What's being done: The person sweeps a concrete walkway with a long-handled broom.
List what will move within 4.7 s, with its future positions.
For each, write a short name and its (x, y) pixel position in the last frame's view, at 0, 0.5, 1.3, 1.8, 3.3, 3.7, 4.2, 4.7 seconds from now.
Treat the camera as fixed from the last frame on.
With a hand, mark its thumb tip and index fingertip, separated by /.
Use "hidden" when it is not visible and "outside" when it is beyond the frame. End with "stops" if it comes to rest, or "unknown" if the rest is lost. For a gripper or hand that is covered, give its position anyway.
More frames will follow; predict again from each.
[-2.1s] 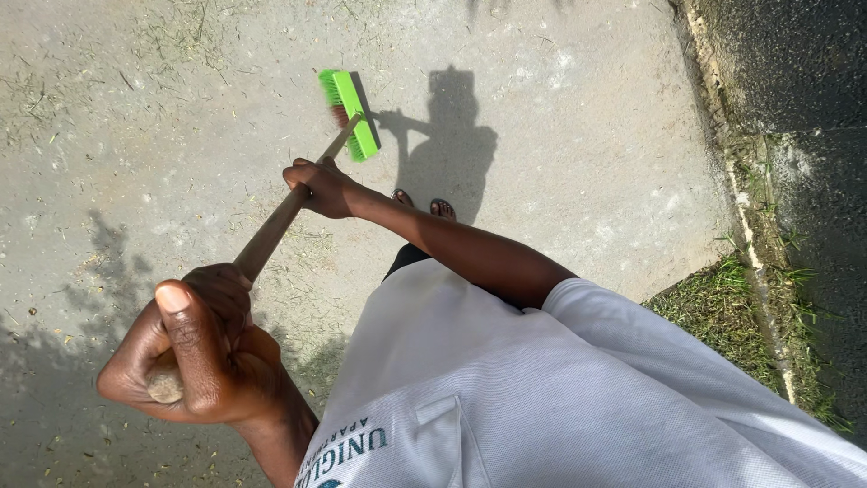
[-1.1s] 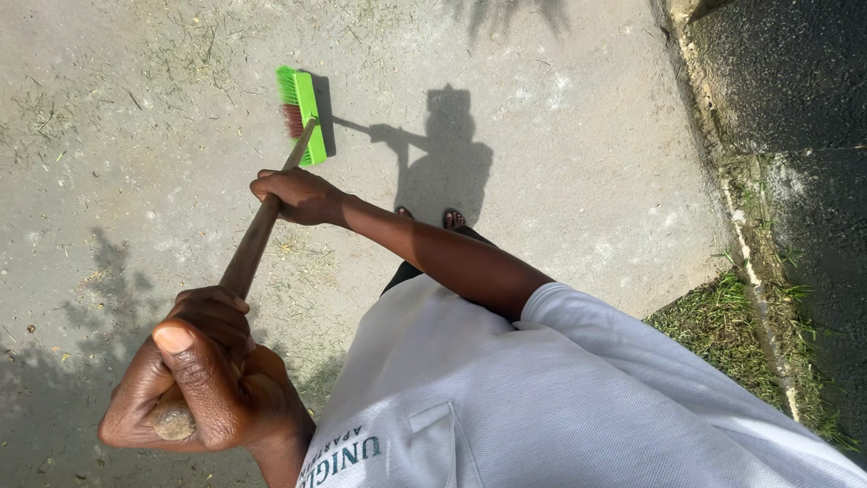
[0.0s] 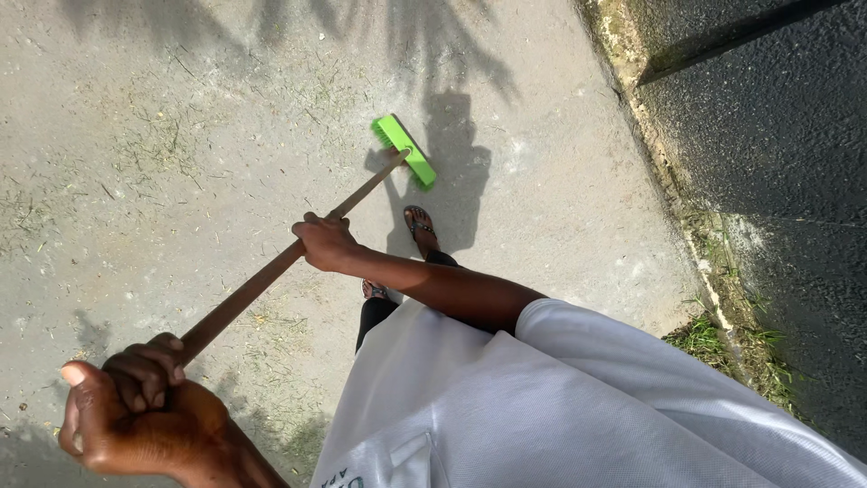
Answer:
green broom with long wooden handle: (348, 205) (412, 186) (299, 197) (449, 124) (163, 252) (306, 209) (113, 199) (387, 19)
left hand: (85, 365)/(148, 416) (131, 309)/(182, 350) (15, 471)/(108, 459) (283, 208)/(311, 237) outside (28, 363)/(97, 382) outside (128, 86)/(187, 134)
right hand: (314, 249)/(306, 242) (366, 232)/(365, 223) (287, 254)/(282, 250) (431, 170)/(433, 157) (210, 293)/(210, 291) (328, 243)/(326, 237) (172, 247)/(171, 243) (382, 104)/(385, 95)

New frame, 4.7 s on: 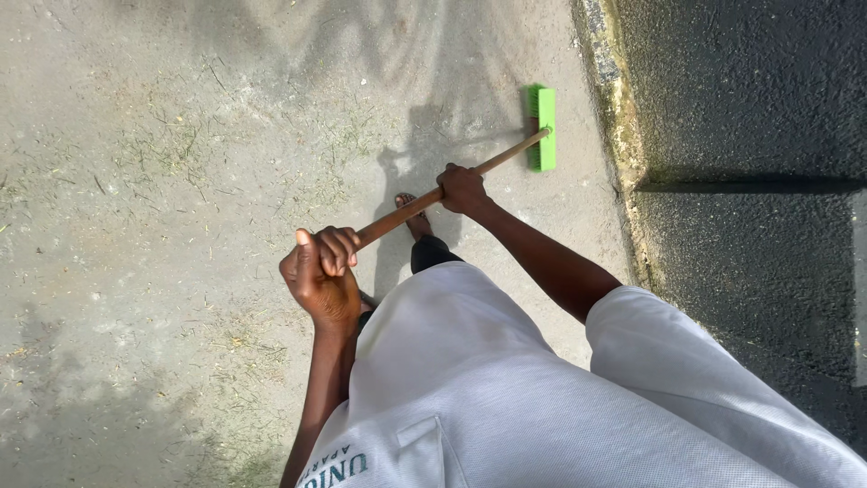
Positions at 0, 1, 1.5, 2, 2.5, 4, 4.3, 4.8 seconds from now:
green broom with long wooden handle: (488, 164) (410, 114) (285, 173) (259, 205) (181, 265) (140, 330) (16, 386) (137, 279)
left hand: (296, 234)/(330, 275) (92, 256)/(189, 299) outside/(91, 423) outside outside outside outside outside
right hand: (440, 199)/(443, 191) (359, 191)/(365, 181) (283, 234)/(276, 234) (280, 259)/(272, 253) (236, 302)/(231, 304) (232, 332)/(224, 334) (147, 379)/(133, 375) (224, 289)/(214, 293)

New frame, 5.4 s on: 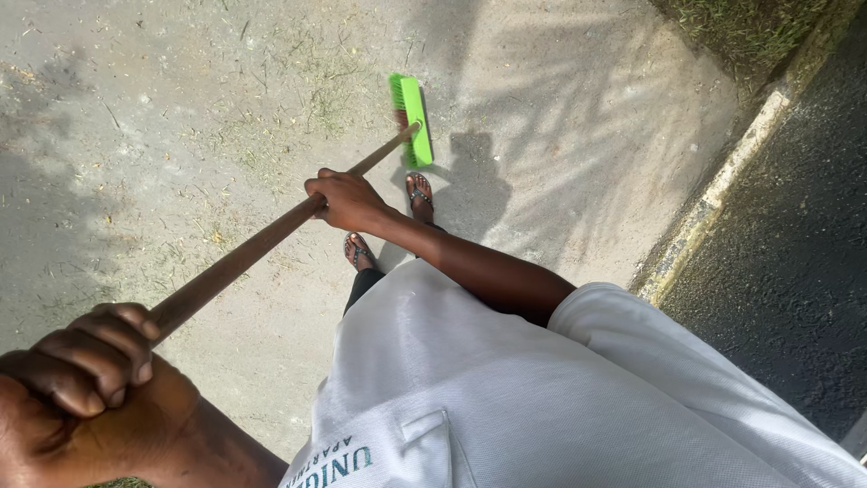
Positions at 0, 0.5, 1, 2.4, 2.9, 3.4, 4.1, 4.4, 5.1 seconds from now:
green broom with long wooden handle: (363, 167) (493, 158) (408, 88) (334, 119) (111, 96) (43, 121) (343, 31) outside outside
left hand: outside/(98, 405) (304, 168)/(334, 231) (266, 304)/(286, 342) outside/(95, 266) outside outside (38, 65)/(108, 115) outside outside
right hand: (313, 216)/(321, 204) (432, 187)/(429, 182) (340, 159)/(346, 148) (318, 171)/(319, 169) (177, 175)/(174, 166) (145, 193)/(137, 189) (355, 111)/(362, 100) (286, 85)/(279, 82) (309, 44)/(309, 36)

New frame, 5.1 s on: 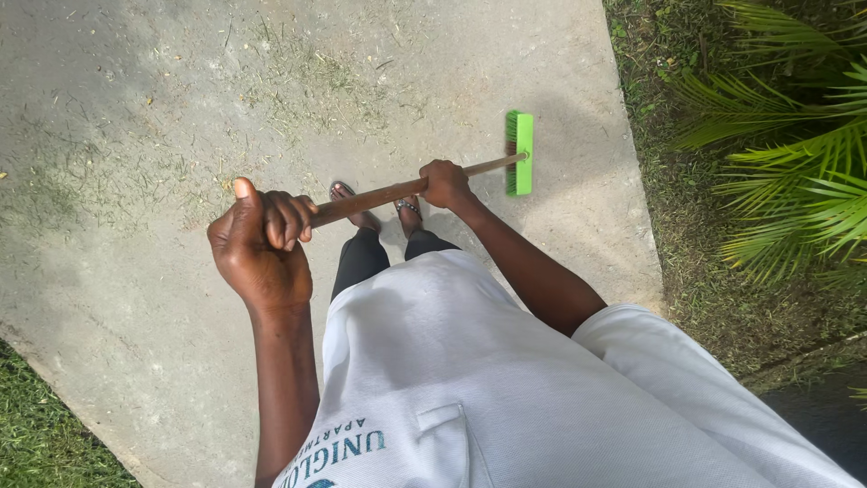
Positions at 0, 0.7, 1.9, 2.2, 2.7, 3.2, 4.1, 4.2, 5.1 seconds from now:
green broom with long wooden handle: (475, 169) (412, 172) (419, 221) (282, 157) (306, 164) outside outside outside outside
left hand: (223, 181)/(269, 244) (76, 200)/(158, 272) (210, 192)/(234, 245) outside outside outside outside outside outside
right hand: (418, 192)/(423, 186) (373, 202)/(379, 197) (402, 239)/(405, 236) (295, 199)/(285, 193) (295, 202)/(298, 194) (257, 73)/(254, 66) (296, 23)/(300, 14) (350, 60)/(351, 51) (354, 44)/(364, 29)

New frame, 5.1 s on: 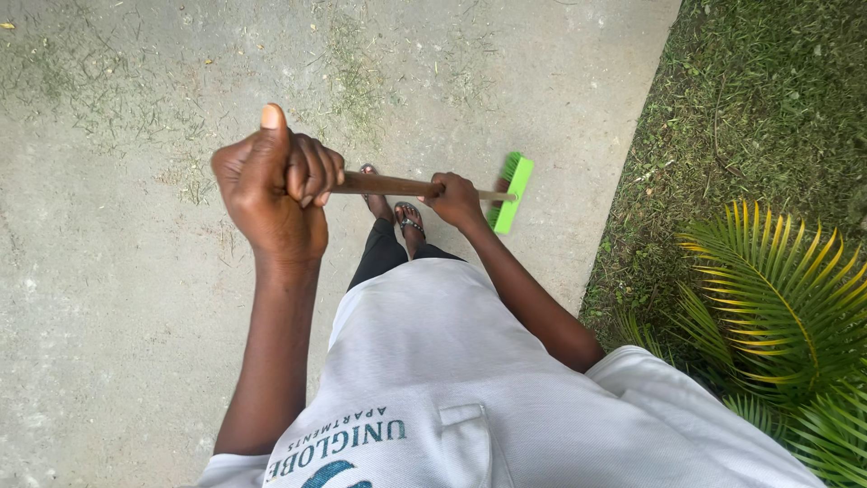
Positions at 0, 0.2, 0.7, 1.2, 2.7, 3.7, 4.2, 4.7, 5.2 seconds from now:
green broom with long wooden handle: (481, 195) (476, 200) outside outside outside (449, 135) (578, 223) outside outside
left hand: (263, 114)/(297, 193) (307, 68)/(315, 143) outside outside outside (455, 73)/(475, 78) (530, 163)/(528, 170) outside outside
right hand: (420, 201)/(434, 194) (418, 200)/(430, 196) (417, 48)/(427, 37) (475, 15)/(481, 13) (507, 16)/(515, 10) (490, 106)/(464, 75) (730, 42)/(682, 67) outside outside

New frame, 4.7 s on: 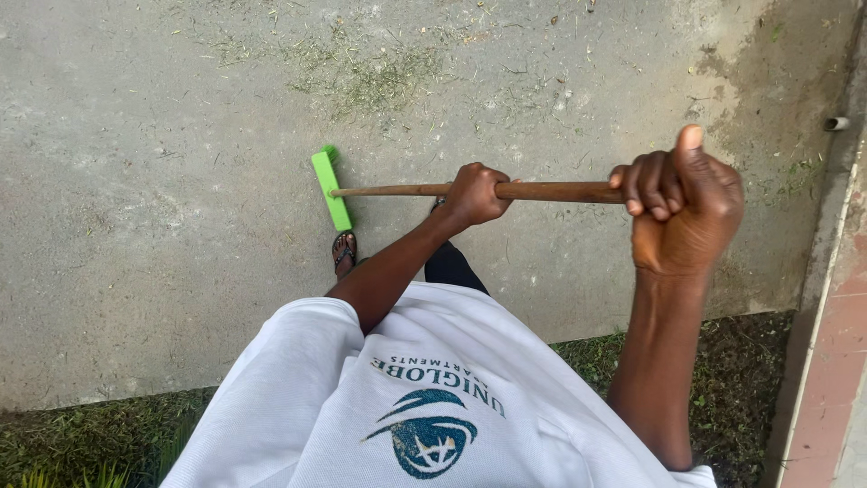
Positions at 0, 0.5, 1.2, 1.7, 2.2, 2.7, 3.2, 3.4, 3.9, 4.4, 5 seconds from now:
green broom with long wooden handle: (433, 190) (542, 105) (390, 196) (476, 107) (452, 122) (403, 131) outside outside (363, 32) outside outside
left hand: (520, 186)/(501, 198) (645, 122)/(612, 142) (449, 184)/(438, 197) (536, 127)/(538, 127) (507, 133)/(506, 136) (454, 146)/(454, 142) (567, 31)/(566, 30) (546, 54)/(547, 53) (434, 85)/(436, 78) (519, 29)/(521, 23) (543, 43)/(543, 40)
right hand: (698, 133)/(677, 204) outside/(827, 182) (628, 61)/(627, 130) outside/(850, 155) (856, 15)/(805, 104) outside/(706, 83) outside/(846, 35) outside/(842, 22) outside unknown

